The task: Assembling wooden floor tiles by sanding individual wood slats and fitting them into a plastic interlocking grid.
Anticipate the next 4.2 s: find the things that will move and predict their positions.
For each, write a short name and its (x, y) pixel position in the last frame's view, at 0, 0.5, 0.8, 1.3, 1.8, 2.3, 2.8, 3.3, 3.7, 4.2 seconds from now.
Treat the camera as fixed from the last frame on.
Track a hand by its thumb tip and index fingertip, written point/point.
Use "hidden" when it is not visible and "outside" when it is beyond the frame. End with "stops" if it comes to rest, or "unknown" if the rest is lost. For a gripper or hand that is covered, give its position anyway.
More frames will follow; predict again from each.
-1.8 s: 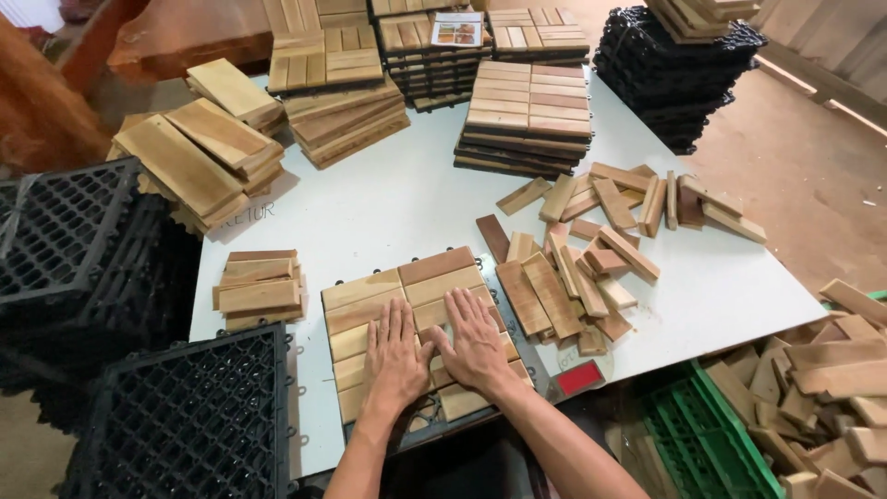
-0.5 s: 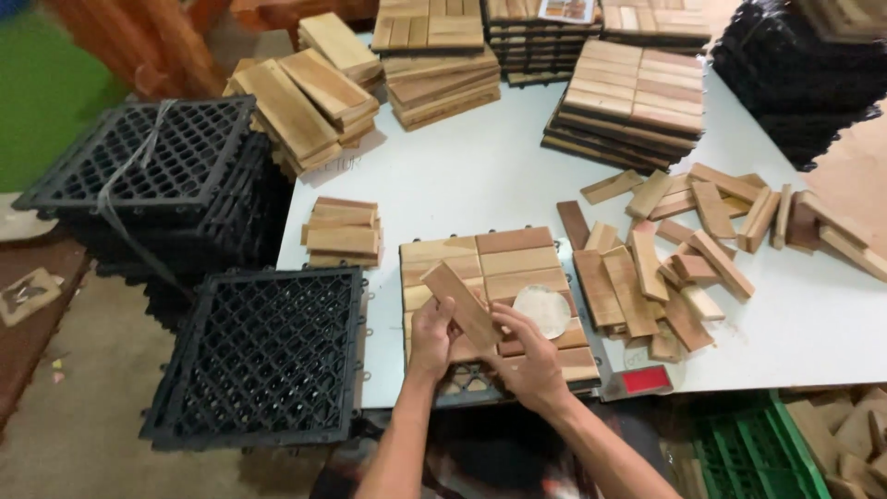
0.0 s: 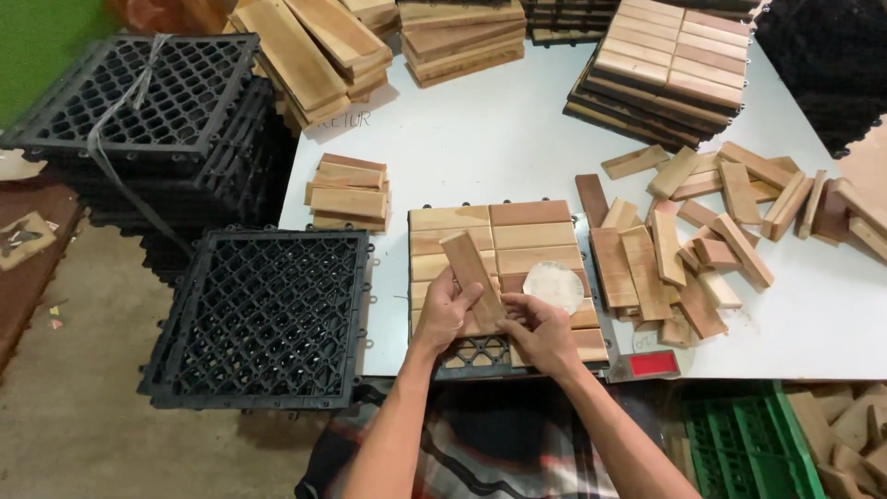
brown wooden slat: (474, 281) (472, 281) (472, 280) (473, 281) (481, 288) (497, 292) (502, 296) (498, 290) (484, 300) (483, 286)
left hand: (481, 283)/(480, 267) (475, 280)/(477, 261) (476, 279)/(475, 257) (473, 281)/(474, 260) (486, 286)/(483, 266) (491, 281)/(502, 275) (514, 292)/(504, 296) (507, 288)/(497, 297) (484, 284)/(486, 288) (485, 284)/(481, 274)
right hand: (494, 323)/(501, 296) (499, 332)/(497, 289) (500, 332)/(496, 290) (497, 332)/(494, 301) (499, 310)/(500, 296) (517, 309)/(510, 297) (507, 298)/(508, 289) (506, 292)/(505, 281) (507, 298)/(497, 286) (495, 294)/(494, 287)

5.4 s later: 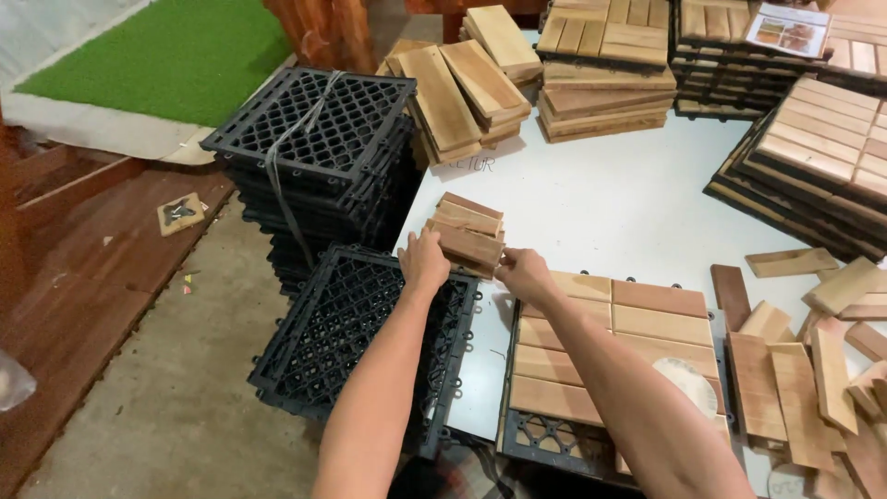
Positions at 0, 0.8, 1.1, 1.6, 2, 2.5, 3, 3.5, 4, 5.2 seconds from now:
light two-tone wooden slat: (800, 405) (800, 405) (820, 394) (764, 411) (670, 397) (632, 397) (594, 413) (560, 439) (580, 439) (580, 439)
left hand: (435, 257)/(442, 247) (716, 367)/(723, 343) (747, 414)/(748, 391) (725, 396)/(713, 326) (624, 382)/(619, 332) (628, 378)/(622, 340) (574, 415)/(576, 423) (533, 460)/(517, 416) (546, 463)/(520, 406) (607, 415)/(579, 348)
right hand: (492, 275)/(497, 257) (797, 386)/(811, 370) (784, 441)/(825, 416) (816, 448)/(778, 435) (741, 436)/(708, 413) (638, 465)/(626, 442) (658, 439)/(650, 419) (595, 470)/(612, 424) (590, 476)/(620, 421) (646, 406)/(682, 372)

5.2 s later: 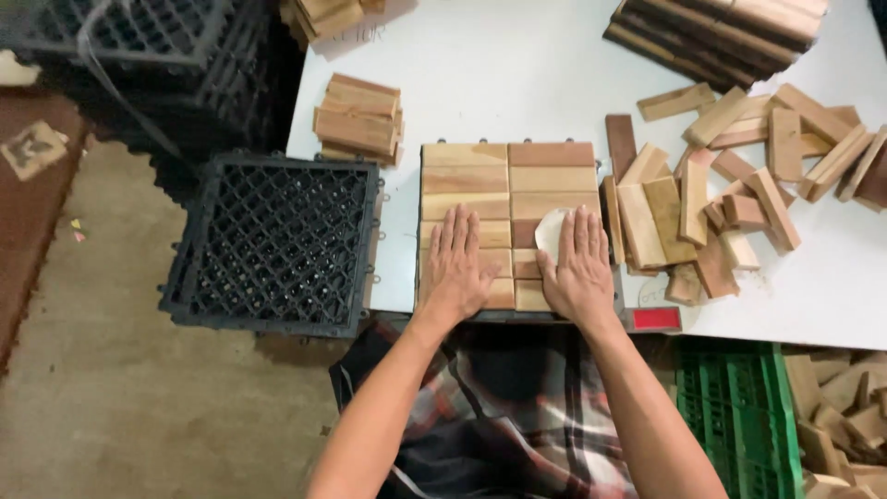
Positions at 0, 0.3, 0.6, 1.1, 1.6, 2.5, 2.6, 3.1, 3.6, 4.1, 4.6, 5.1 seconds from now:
light two-tone wooden slat: (488, 294) (488, 294) (488, 294) (471, 293) (467, 300) (490, 260) (488, 262) (493, 267) (481, 266) (495, 269) (512, 274) (482, 303)
round sandpaper disc: (553, 236) (553, 236) (553, 236) (553, 236) (549, 235) (547, 212) (544, 212) (533, 197) (553, 209) (532, 213) (509, 218) (514, 224)
left hand: (503, 269)/(474, 216) (504, 269)/(475, 218) (503, 270)/(476, 219) (511, 314)/(500, 274) (503, 317)/(500, 285) (521, 251)/(505, 228) (518, 250)/(508, 233) (514, 252)/(509, 248) (510, 251)/(490, 237) (518, 289)/(528, 222) (494, 302)/(534, 255) (482, 232)/(528, 245)
right hand: (537, 255)/(568, 220) (537, 253)/(568, 219) (539, 252)/(568, 219) (541, 253)/(569, 220) (529, 265)/(560, 224) (549, 216)/(542, 202) (557, 216)/(551, 200) (534, 203)/(517, 183) (570, 195)/(555, 183) (498, 257)/(484, 223) (523, 216)/(497, 209) (507, 249)/(492, 204)

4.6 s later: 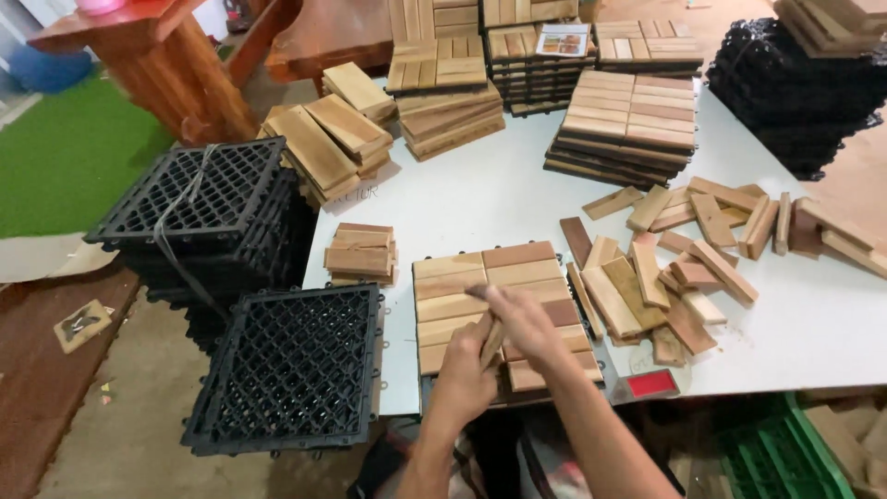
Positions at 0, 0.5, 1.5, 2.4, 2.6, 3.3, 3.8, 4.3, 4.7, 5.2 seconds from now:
light two-tone wooden slat: (492, 340) (470, 369) (464, 350) (432, 324) (451, 325) (476, 344) (425, 315) (423, 329) (421, 329) (418, 337)
round sandpaper disc: (481, 294) (483, 296) (487, 301) (498, 386) (523, 324) (481, 284) (495, 347) (468, 322) (469, 328) (471, 336)
left hand: (479, 365)/(505, 318) (454, 301)/(498, 311) (461, 301)/(462, 292) (400, 279)/(437, 266) (430, 287)/(445, 266) (469, 313)/(477, 317) (401, 296)/(407, 300) (417, 321)/(408, 318) (423, 318)/(415, 316) (413, 321)/(410, 319)
right hand: (487, 287)/(470, 289) (472, 308)/(457, 278) (507, 299)/(472, 288) (530, 376)/(505, 374) (535, 326)/(514, 305) (486, 294)/(475, 261) (513, 337)/(508, 301) (481, 318)/(466, 302) (465, 311)/(457, 299) (469, 317)/(454, 301)

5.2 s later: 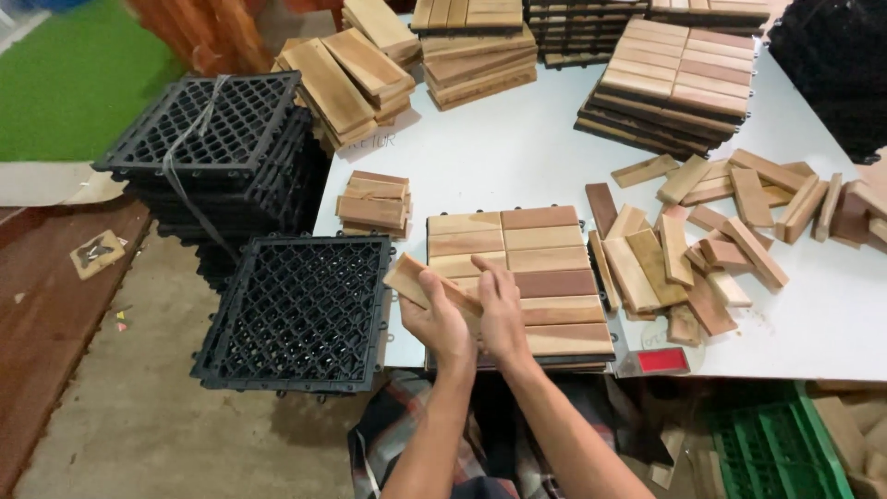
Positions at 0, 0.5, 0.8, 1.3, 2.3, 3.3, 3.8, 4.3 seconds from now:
light two-tone wooden slat: (432, 290) (444, 295) (440, 287) (438, 280) (458, 263) (455, 263) (453, 259) (461, 280)
round sandpaper disc: (487, 295) (489, 304) hidden hidden (502, 325) (517, 315) (530, 308) (530, 305)
left hand: (429, 273)/(425, 271) (424, 265)/(428, 268) (426, 262)/(429, 265) (421, 251)/(425, 253) (457, 241)/(458, 241) (440, 231)/(465, 245) (442, 227)/(459, 234) (452, 248)/(464, 247)
right hand: (486, 275)/(472, 258) (505, 285)/(479, 259) (473, 307)/(459, 273) (478, 311)/(464, 273) (499, 322)/(502, 301) (527, 324)/(510, 298) (533, 322)/(528, 296) (523, 318)/(526, 286)

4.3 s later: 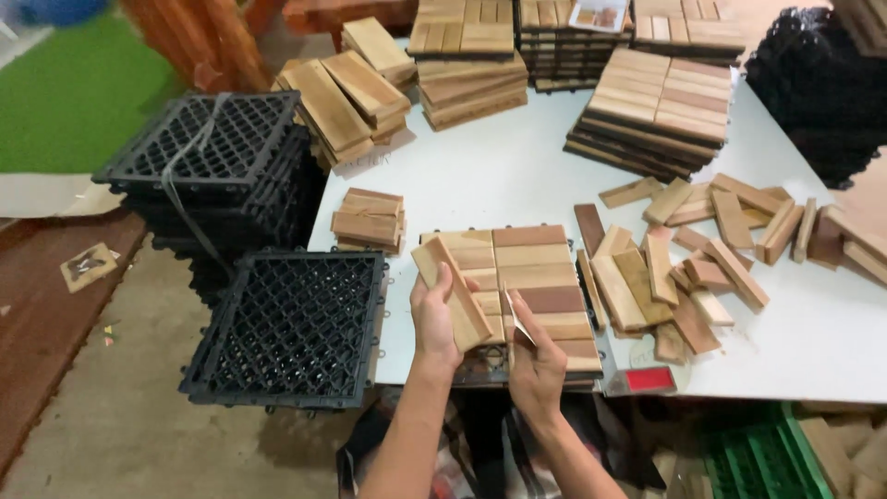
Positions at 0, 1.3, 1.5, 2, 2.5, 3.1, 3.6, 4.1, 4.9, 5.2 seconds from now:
light two-tone wooden slat: (452, 294) (446, 300) (454, 297) (455, 288) (467, 300) (464, 293) (469, 303) (488, 348) (461, 310) (469, 360)
round sandpaper disc: (518, 319) (493, 349) (521, 339) (528, 326) (513, 315) (536, 341) (497, 371) (523, 246) (537, 304) (537, 304)
left hand: (443, 262)/(455, 262) (431, 275)/(442, 284) (441, 270)/(449, 279) (439, 259)/(459, 260) (454, 284)/(453, 256) (435, 260)/(488, 268) (433, 266)/(488, 257) (483, 312)/(504, 328) (436, 293)/(440, 282) (443, 360)/(431, 348)
right hand: (512, 331)/(514, 300) (490, 361)/(508, 316) (512, 340)/(543, 295) (529, 335)/(550, 285) (514, 329)/(511, 286) (527, 348)/(538, 300) (485, 386)/(506, 325) (508, 238)/(515, 239) (493, 341)/(494, 319) (509, 359)/(512, 345)

